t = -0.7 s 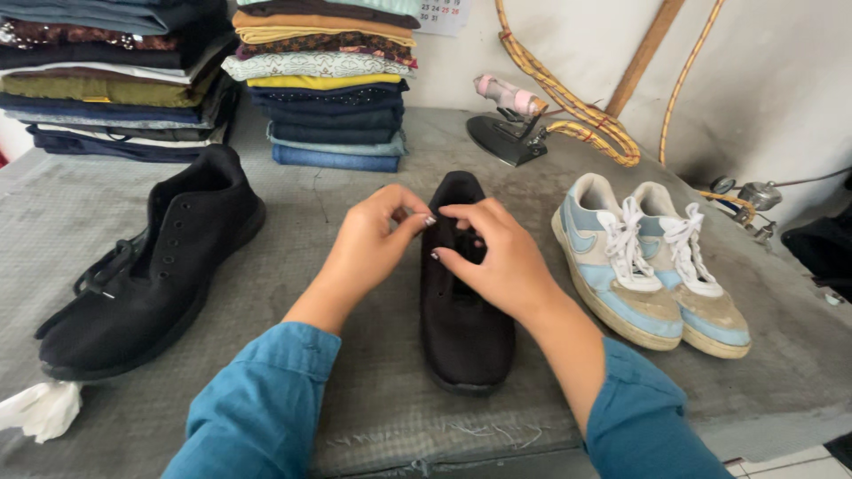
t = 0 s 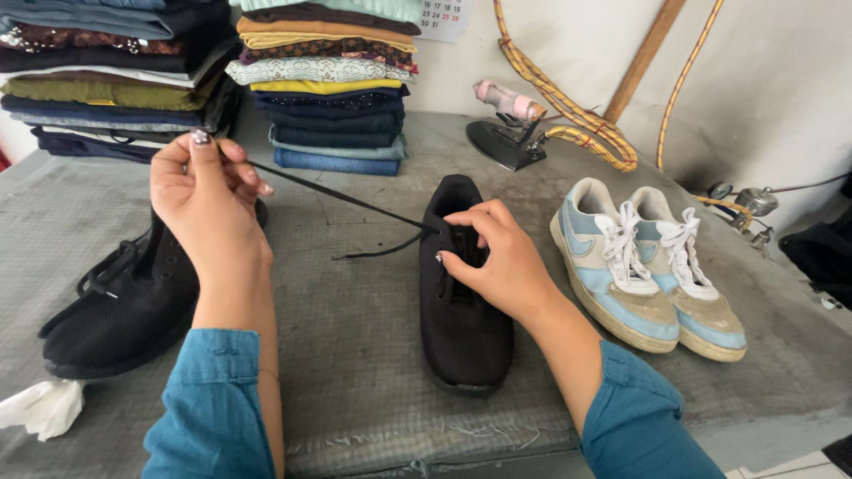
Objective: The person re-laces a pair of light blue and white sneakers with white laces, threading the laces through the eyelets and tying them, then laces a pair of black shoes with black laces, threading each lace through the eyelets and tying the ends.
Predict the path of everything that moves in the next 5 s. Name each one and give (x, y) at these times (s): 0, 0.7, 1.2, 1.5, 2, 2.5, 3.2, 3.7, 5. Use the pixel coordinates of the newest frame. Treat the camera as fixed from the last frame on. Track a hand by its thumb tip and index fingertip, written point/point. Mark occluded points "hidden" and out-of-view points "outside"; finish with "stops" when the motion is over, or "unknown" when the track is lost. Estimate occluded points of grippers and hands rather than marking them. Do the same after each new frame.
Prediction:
black shoelace: (349, 200) (453, 236) (472, 248) (463, 243) (420, 253) (471, 224) (481, 198) (464, 242) (471, 223)
left hand: (200, 142)/(207, 147) (406, 202)/(417, 189) (472, 237)/(473, 230) (431, 246)/(432, 256) (420, 266)/(415, 261) (420, 199)/(439, 198) (478, 211)/(476, 208) (434, 217)/(452, 217) (463, 207)/(463, 204)
right hand: (443, 263)/(450, 224) (487, 231)/(468, 215) (473, 255)/(483, 232) (486, 219)/(474, 207) (418, 224)/(418, 217) (509, 194)/(495, 185) (496, 205)/(492, 171) (503, 202)/(481, 209) (491, 223)/(490, 210)

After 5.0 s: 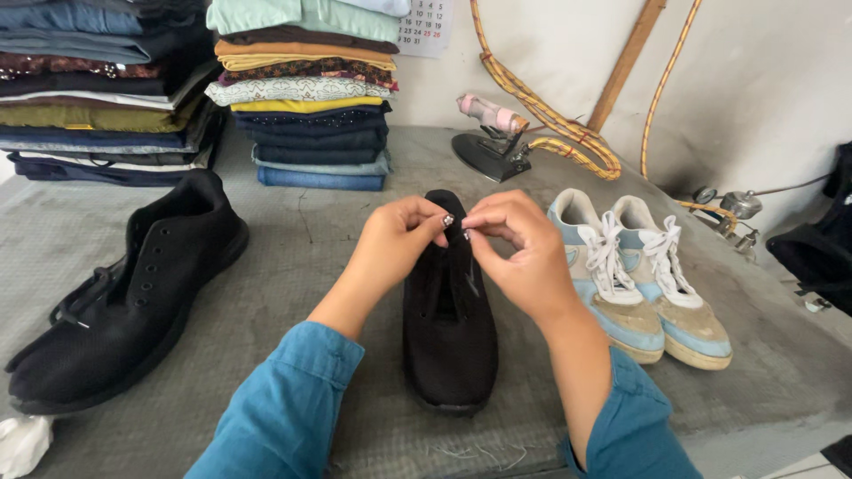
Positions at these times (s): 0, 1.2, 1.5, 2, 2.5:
black shoelace: (453, 237) (452, 252) (447, 235) (437, 249) (440, 266)
left hand: (446, 220)/(447, 217) (437, 242)/(443, 239) (440, 230)/(444, 219) (410, 249)/(413, 232) (423, 261)/(422, 226)
right hand: (473, 237)/(471, 224) (458, 227)/(444, 217) (454, 231)/(443, 219) (461, 243)/(459, 228) (433, 281)/(434, 232)

